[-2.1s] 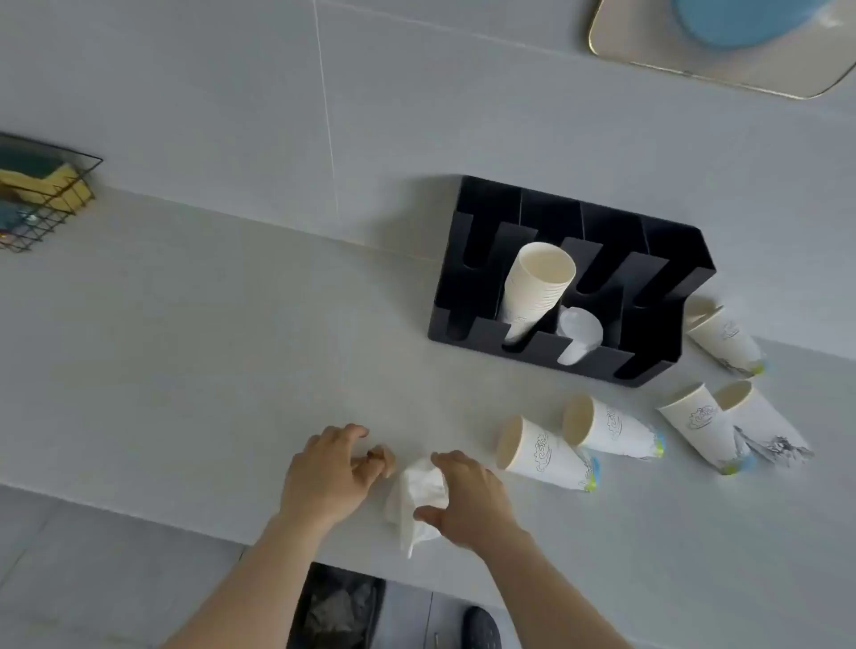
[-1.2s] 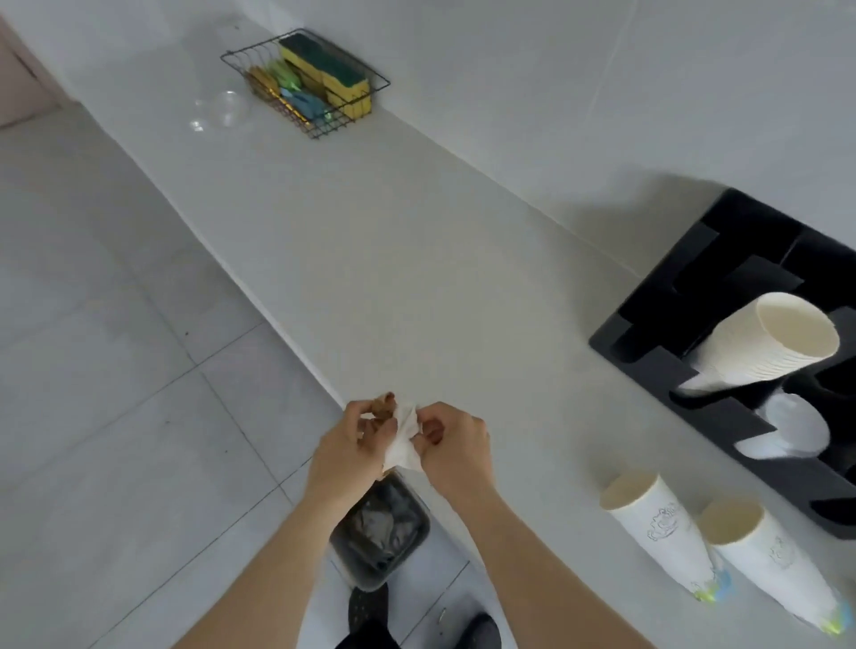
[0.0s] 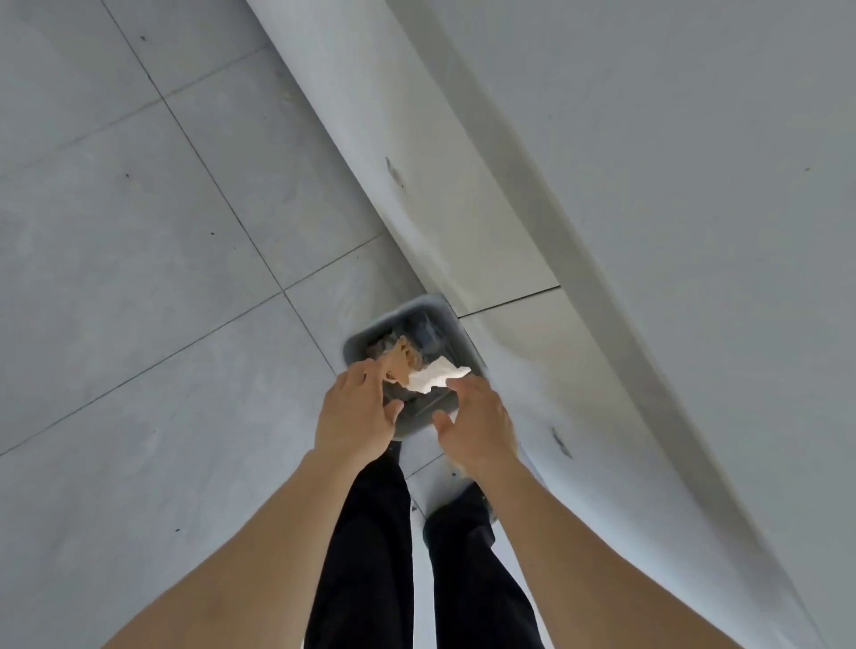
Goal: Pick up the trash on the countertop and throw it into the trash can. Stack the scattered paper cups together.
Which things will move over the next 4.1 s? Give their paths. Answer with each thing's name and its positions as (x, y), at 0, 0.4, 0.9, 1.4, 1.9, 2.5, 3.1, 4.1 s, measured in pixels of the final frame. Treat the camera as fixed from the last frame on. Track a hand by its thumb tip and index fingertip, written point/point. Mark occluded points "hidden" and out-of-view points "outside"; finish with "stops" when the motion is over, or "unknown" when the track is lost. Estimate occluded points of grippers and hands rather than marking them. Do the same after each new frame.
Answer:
crumpled brown wrapper: (399, 361) (399, 336) hidden hidden hidden hidden hidden hidden
crumpled white tissue: (436, 375) (406, 382) (406, 382) hidden hidden hidden hidden hidden
left hand: (401, 400)/(385, 358) (382, 384)/(365, 329) (365, 255)/(326, 112) outside outside outside outside outside
right hand: (436, 408)/(447, 378) (433, 412)/(452, 371) (461, 381)/(487, 290) outside outside outside unknown

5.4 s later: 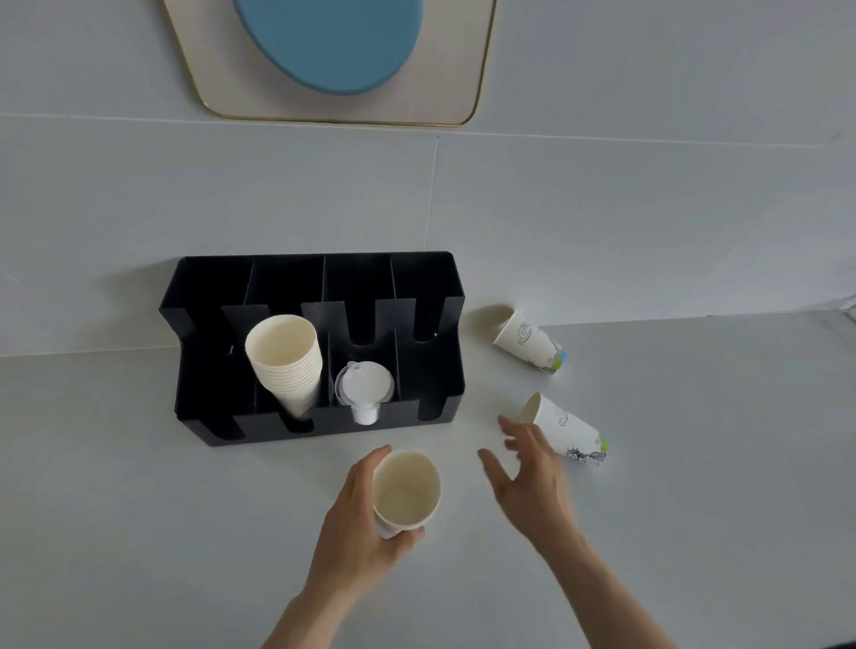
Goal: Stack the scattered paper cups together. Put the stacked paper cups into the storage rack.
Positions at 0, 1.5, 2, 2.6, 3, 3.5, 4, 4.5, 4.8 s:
white printed paper cup: (404, 502) (451, 452) (455, 454) (460, 464) (461, 460) (469, 468) (441, 435) (279, 292) (248, 302)
white printed paper cup: (566, 431) (430, 460) (431, 468) hidden hidden hidden hidden hidden hidden
white printed paper cup: (528, 341) (528, 341) (518, 348) (452, 410) (452, 445) (453, 448) (429, 408) (289, 253) (259, 263)
left hand: (424, 531)/(391, 451) (472, 485)/(426, 413) (471, 488)/(427, 419) (476, 480)/(434, 424) (485, 489)/(418, 412) (435, 453)/(422, 439) (399, 403)/(393, 394) (237, 215)/(234, 225) (209, 233)/(209, 241)
right hand: (482, 455)/(499, 421) (503, 393)/(513, 365) (519, 374)/(540, 338) (454, 463)/(471, 391) (461, 478)/(465, 401) (476, 430)/(460, 411) (465, 390)/(440, 376) (342, 222)/(315, 213) (307, 234)/(290, 230)

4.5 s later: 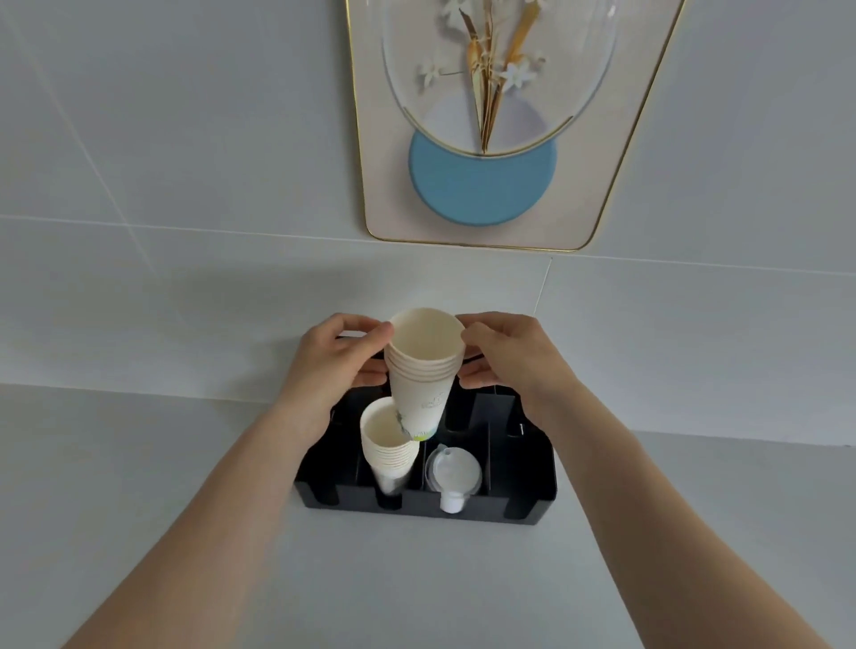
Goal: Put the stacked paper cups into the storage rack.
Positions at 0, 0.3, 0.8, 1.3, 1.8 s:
white printed paper cup: (421, 399) (391, 400) (388, 426) hidden hidden
white printed paper cup: (424, 359) (392, 359) (388, 398) (389, 408) (388, 411)
left hand: (390, 326)/(383, 330) (360, 332)/(356, 337) (362, 385)/(358, 383) (361, 396)/(357, 392) (362, 403)/(351, 378)
right hand: (472, 336)/(449, 326) (435, 339)/(420, 332) (427, 395)/(413, 382) (424, 409)/(411, 395) (457, 421)/(478, 399)

